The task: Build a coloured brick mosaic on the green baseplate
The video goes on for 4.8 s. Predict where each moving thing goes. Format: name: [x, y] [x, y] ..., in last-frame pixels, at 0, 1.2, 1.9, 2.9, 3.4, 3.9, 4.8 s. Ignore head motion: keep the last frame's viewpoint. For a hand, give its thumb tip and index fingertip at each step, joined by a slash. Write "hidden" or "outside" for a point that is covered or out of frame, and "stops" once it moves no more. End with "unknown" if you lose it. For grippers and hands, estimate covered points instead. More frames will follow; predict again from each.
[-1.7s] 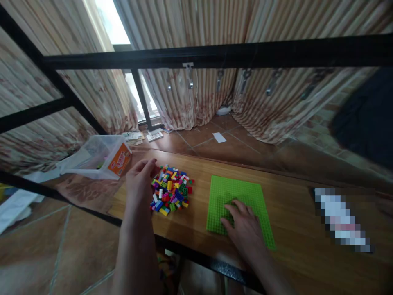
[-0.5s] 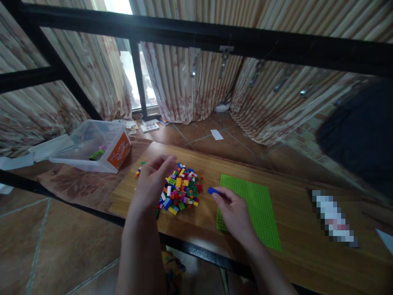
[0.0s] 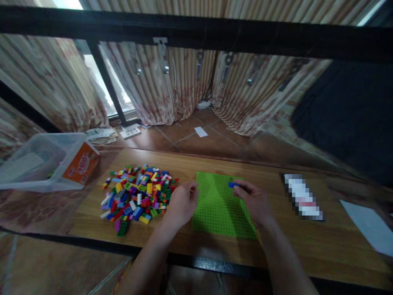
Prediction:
dark blue brick: [232, 185] [215, 191] [210, 196] [212, 195] [211, 197] [210, 196] [207, 197]
left hand: [197, 192]/[202, 191] [200, 212]/[201, 195] [199, 214]/[201, 197] [200, 214]/[208, 195] [202, 214]/[208, 197] [203, 216]/[208, 195] [212, 213]/[210, 199]
right hand: [235, 186]/[234, 181] [218, 194]/[217, 190] [214, 197]/[212, 194] stops

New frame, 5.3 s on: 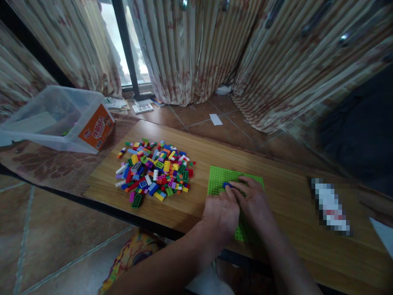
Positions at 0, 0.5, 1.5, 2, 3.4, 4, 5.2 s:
dark blue brick: hidden hidden hidden hidden hidden [232, 187] [228, 198]
left hand: [229, 202]/[227, 190] [228, 202]/[226, 191] [225, 189]/[227, 184] [224, 189]/[224, 189] [140, 160]/[141, 162] [226, 177]/[218, 189] [220, 178]/[218, 185]
right hand: [232, 187]/[228, 184] [233, 187]/[228, 184] [251, 188]/[249, 184] [247, 189]/[245, 186] [245, 184]/[240, 183] [228, 193]/[223, 182] [227, 200]/[223, 198]

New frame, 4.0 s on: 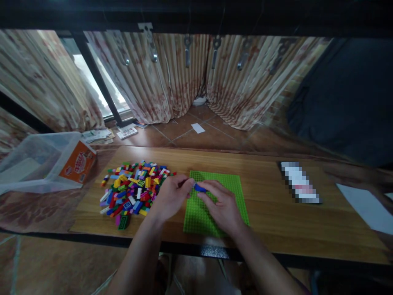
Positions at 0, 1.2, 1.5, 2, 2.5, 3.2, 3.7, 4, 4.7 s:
dark blue brick: [200, 188] [207, 199] [204, 203] [203, 204] [203, 208] [175, 190] stops
small grey brick: hidden [198, 183] [203, 187] [219, 183] [217, 183] [216, 183] [213, 185] stops
left hand: [195, 181]/[192, 193] [196, 182]/[197, 189] [202, 187]/[205, 191] [203, 207]/[203, 199] [197, 211]/[198, 208] [128, 176]/[131, 174] [113, 230]/[106, 223] [123, 231]/[113, 218] [129, 212]/[127, 206]
right hand: [200, 194]/[194, 185] [207, 201]/[204, 200] [210, 194]/[205, 186] [220, 185]/[218, 184] [219, 186]/[218, 183] [219, 187]/[219, 184] [215, 189]/[215, 185] stops

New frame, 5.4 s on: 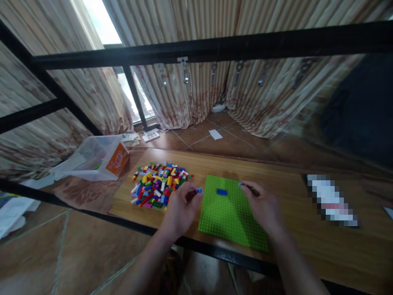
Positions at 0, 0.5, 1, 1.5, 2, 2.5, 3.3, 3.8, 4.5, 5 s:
small grey brick: [241, 184] [247, 194] hidden hidden hidden hidden [247, 199] [237, 194] stops
small light blue brick: [200, 191] [232, 191] [236, 191] [230, 192] stops
left hand: [200, 194]/[200, 193] [228, 194]/[234, 190] [227, 192]/[233, 178] [219, 188]/[225, 181] [226, 190]/[226, 179] [225, 190]/[224, 181] [222, 195]/[230, 190] [228, 193]/[233, 194] [233, 201]/[237, 192] [232, 202]/[238, 193]
right hand: [243, 186]/[240, 184] [249, 195]/[246, 192] [237, 192]/[231, 191] [233, 194]/[230, 189] [232, 195]/[230, 192] [232, 195]/[229, 193] [248, 203]/[247, 198] [240, 195]/[236, 192] stops

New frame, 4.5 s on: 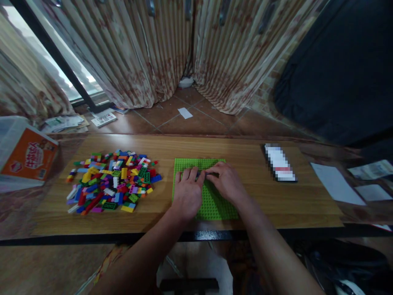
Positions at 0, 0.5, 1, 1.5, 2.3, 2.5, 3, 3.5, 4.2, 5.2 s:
dark blue brick: [156, 179] [156, 179] [156, 179] [156, 179] [156, 179] [156, 179] [156, 179] [156, 179] [156, 179] [174, 180]
left hand: [200, 184]/[204, 173] [200, 185]/[206, 174] [179, 172]/[186, 157] [153, 180]/[160, 176] [189, 183]/[196, 174] [189, 181]/[196, 174] [190, 183]/[197, 176] [186, 180]/[192, 165] [185, 178]/[190, 164] [180, 180]/[180, 180]
right hand: [206, 176]/[204, 174] [206, 175]/[205, 172] [218, 170]/[215, 167] [205, 175]/[203, 173] [202, 176]/[199, 172] [201, 176]/[198, 173] [200, 176]/[197, 174] [206, 177]/[203, 170] [204, 177]/[202, 175] [210, 168]/[207, 168]

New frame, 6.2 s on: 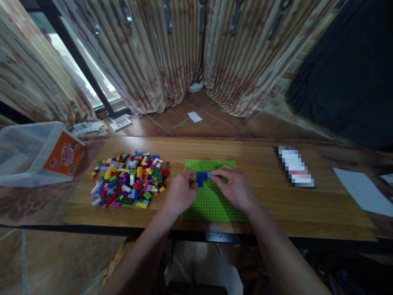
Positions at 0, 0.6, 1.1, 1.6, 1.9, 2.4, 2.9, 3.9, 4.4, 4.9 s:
yellow brick with orange piece: hidden hidden hidden hidden hidden hidden hidden [189, 172] [187, 174] [179, 170]
small yellow brick: hidden hidden hidden hidden hidden hidden hidden [197, 176] [197, 176] [181, 185]
left hand: [193, 184]/[197, 176] [197, 181]/[198, 174] [198, 182]/[198, 176] [197, 182]/[198, 179] [197, 182]/[200, 179] [152, 162]/[152, 157] [137, 180]/[142, 167] [193, 180]/[193, 173] [192, 181]/[194, 179] [184, 176]/[186, 175]
right hand: [213, 176]/[209, 176] [201, 185]/[199, 182] [202, 185]/[200, 184] [201, 185]/[199, 184] [201, 186]/[199, 182] [205, 183]/[203, 181] [206, 182]/[203, 181] [194, 179]/[193, 174] [195, 180]/[191, 177] [182, 189]/[175, 185]

